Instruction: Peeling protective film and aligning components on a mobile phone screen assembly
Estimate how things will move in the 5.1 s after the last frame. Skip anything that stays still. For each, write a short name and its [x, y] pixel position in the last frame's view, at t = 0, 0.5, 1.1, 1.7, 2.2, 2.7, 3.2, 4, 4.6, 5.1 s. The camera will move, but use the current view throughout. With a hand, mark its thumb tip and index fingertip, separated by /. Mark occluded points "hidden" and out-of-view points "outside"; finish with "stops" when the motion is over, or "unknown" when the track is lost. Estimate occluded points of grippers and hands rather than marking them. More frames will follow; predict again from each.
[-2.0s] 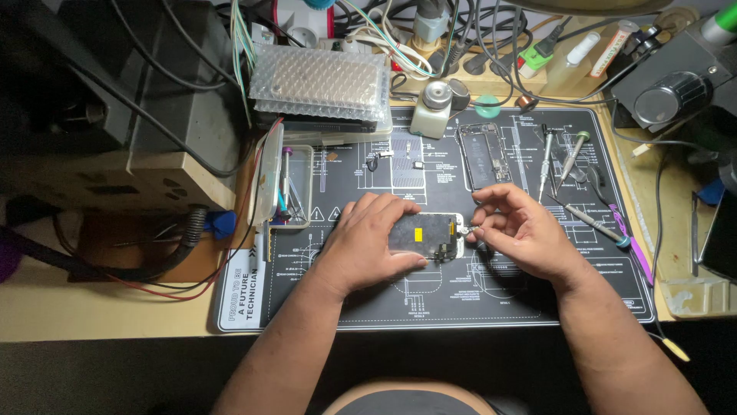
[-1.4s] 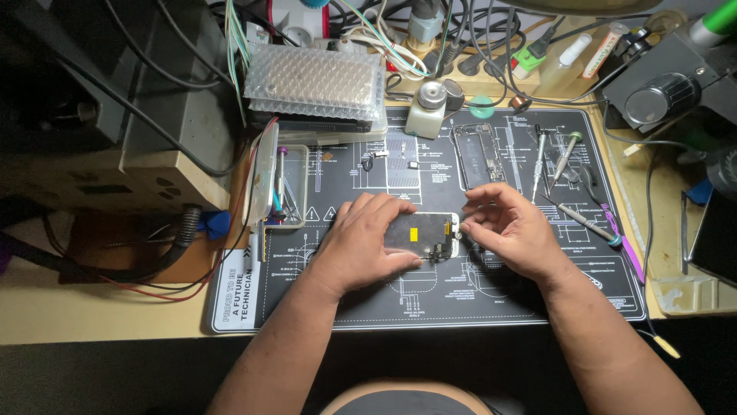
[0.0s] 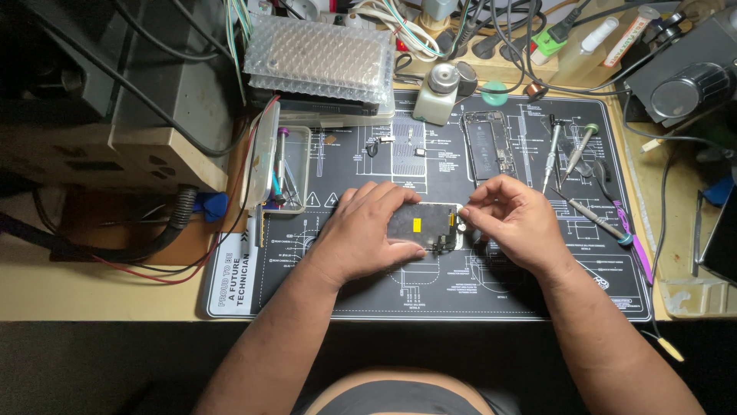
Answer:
right hand: [466, 214]/[474, 200] [472, 225]/[472, 205] [465, 229]/[466, 200] [474, 228]/[470, 199] [472, 229]/[466, 202] [468, 229]/[465, 204] [466, 227]/[466, 205] [463, 229]/[468, 235] [467, 231]/[468, 236] [470, 241]/[462, 234]

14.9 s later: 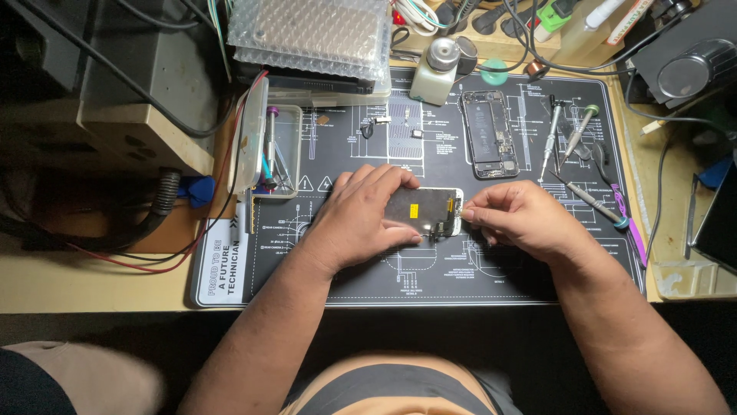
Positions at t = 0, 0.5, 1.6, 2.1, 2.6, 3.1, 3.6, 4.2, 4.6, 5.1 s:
right hand: [465, 215]/[463, 217] [465, 215]/[464, 216] [462, 214]/[461, 217] [463, 225]/[458, 212] [465, 220]/[456, 211] [464, 225]/[456, 216] [462, 225]/[455, 217] [460, 228]/[451, 219] [463, 219]/[454, 214] [480, 212]/[470, 206]

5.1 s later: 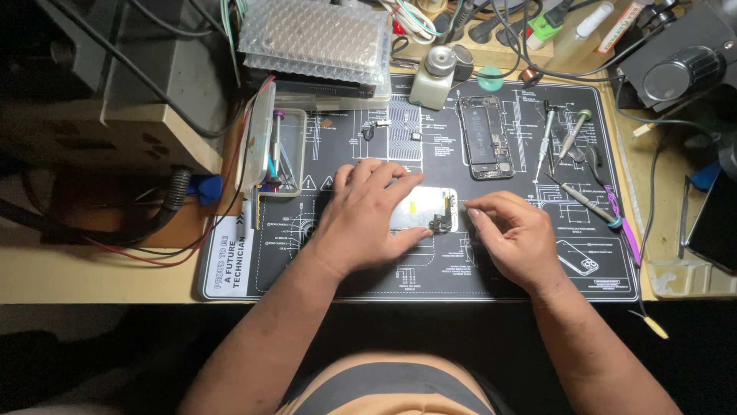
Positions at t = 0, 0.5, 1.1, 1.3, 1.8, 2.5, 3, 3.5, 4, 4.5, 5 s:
left hand: [429, 235]/[420, 183] [457, 238]/[436, 219] [452, 229]/[448, 224] [451, 231]/[446, 226] [449, 233]/[444, 227] [454, 235]/[443, 212] [418, 242]/[423, 180] [416, 240]/[427, 196] stops
right hand: [475, 211]/[466, 205] [474, 223]/[462, 217] [474, 225]/[462, 218] [475, 224]/[463, 220] [470, 225]/[463, 217] [474, 219]/[468, 216] [486, 210]/[477, 209] [473, 218]/[463, 213] [463, 216]/[458, 210] [462, 225]/[463, 218] [455, 227]/[460, 214]

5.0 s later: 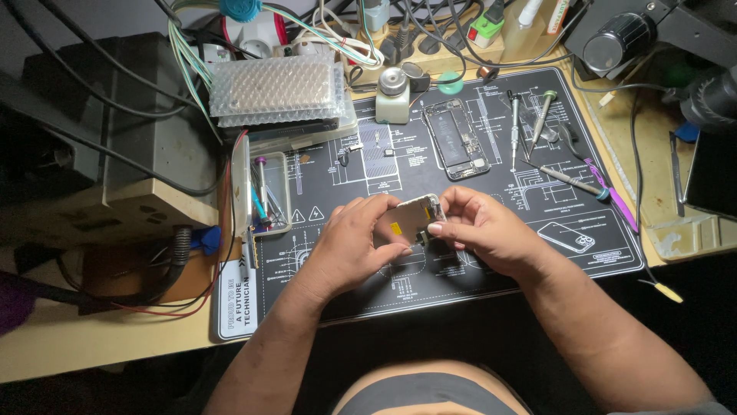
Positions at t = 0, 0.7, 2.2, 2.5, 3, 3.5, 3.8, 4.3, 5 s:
right hand: [435, 231]/[438, 218] [438, 219]/[444, 214] [434, 215]/[438, 199] [436, 208]/[436, 195] [449, 194]/[443, 192] [440, 212]/[434, 210] [447, 212]/[440, 211] [444, 211]/[439, 206] [448, 209]/[444, 192]

